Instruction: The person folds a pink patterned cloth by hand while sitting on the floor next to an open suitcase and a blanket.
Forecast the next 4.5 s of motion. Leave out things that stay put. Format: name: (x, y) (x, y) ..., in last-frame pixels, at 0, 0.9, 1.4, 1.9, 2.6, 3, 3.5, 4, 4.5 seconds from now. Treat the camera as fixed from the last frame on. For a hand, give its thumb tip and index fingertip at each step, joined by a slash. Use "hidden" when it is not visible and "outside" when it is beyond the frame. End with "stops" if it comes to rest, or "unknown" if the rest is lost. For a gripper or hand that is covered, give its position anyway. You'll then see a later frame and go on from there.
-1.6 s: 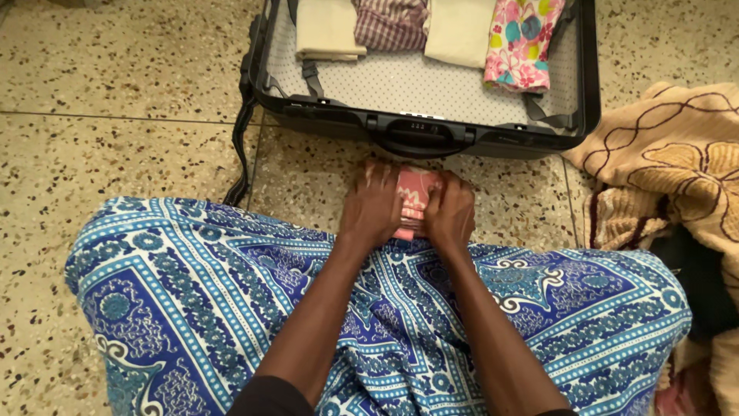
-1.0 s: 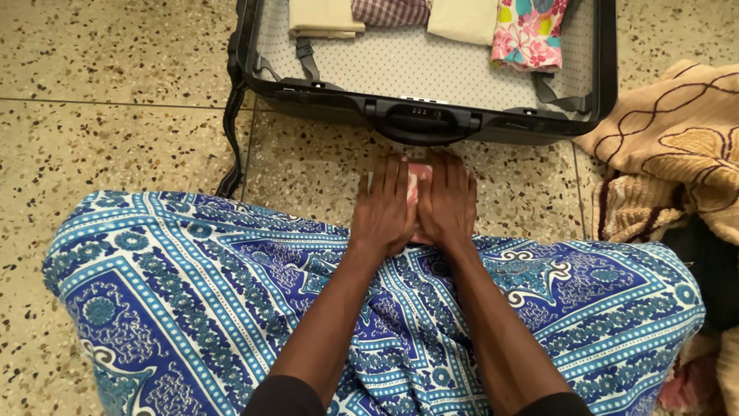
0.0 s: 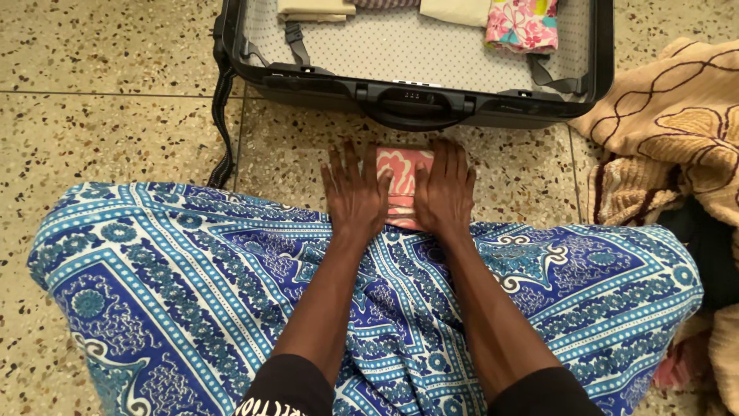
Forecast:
folded pink floral cloth: (404, 185) (407, 185) (407, 182) (407, 181) (406, 176) (403, 183) (399, 193) (410, 161) (407, 173)
left hand: (389, 173)/(367, 143) (405, 176)/(397, 146) (405, 173)/(395, 143) (404, 172)/(394, 142) (400, 152)/(392, 147) (401, 164)/(383, 146) (376, 170)/(353, 151) (385, 164)/(376, 143) (400, 174)/(389, 130)
right hand: (420, 166)/(437, 142) (411, 170)/(432, 144) (408, 168)/(432, 139) (408, 166)/(430, 137) (408, 162)/(430, 135) (406, 162)/(440, 136) (417, 171)/(440, 163) (449, 151)/(460, 139) (443, 176)/(449, 172)

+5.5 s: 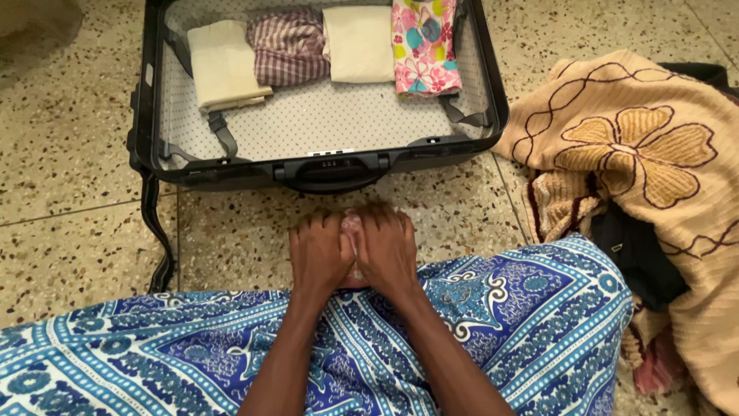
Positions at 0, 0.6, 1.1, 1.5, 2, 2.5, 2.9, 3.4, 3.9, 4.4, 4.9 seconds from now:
folded pink floral cloth: (352, 248) (356, 247) (363, 252) (359, 253) (358, 260) (359, 269) (353, 258) (357, 250) (367, 238) (345, 238) (345, 238)
left hand: (344, 232)/(339, 214) (353, 224)/(348, 209) (359, 230)/(358, 208) (353, 236)/(356, 212) (352, 227)/(348, 221) (352, 225)/(345, 235) (319, 220)/(320, 240) (308, 208)/(318, 237) (333, 205)/(352, 227) (283, 209)/(339, 199) (294, 205)/(342, 188)
right hand: (357, 230)/(360, 207) (355, 221)/(356, 205) (369, 225)/(364, 216) (359, 230)/(363, 204) (357, 230)/(364, 222) (362, 222)/(368, 224) (383, 219)/(403, 228) (374, 229)/(378, 218) (382, 213)/(377, 207) (362, 209)/(378, 205) (326, 231)/(336, 183)

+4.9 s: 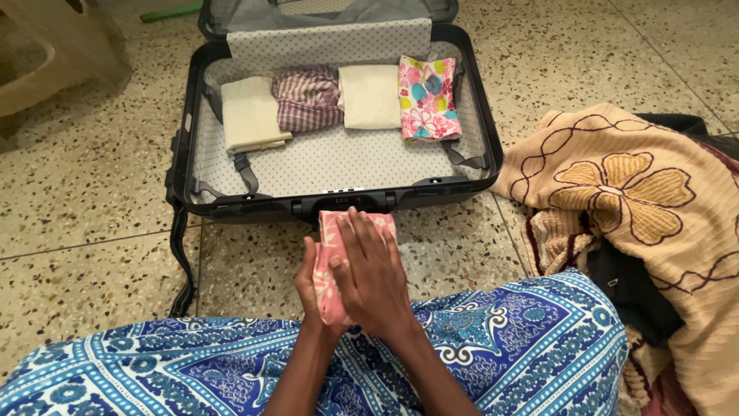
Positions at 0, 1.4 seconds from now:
left hand: (305, 237)/(349, 221) (319, 245)/(342, 228)

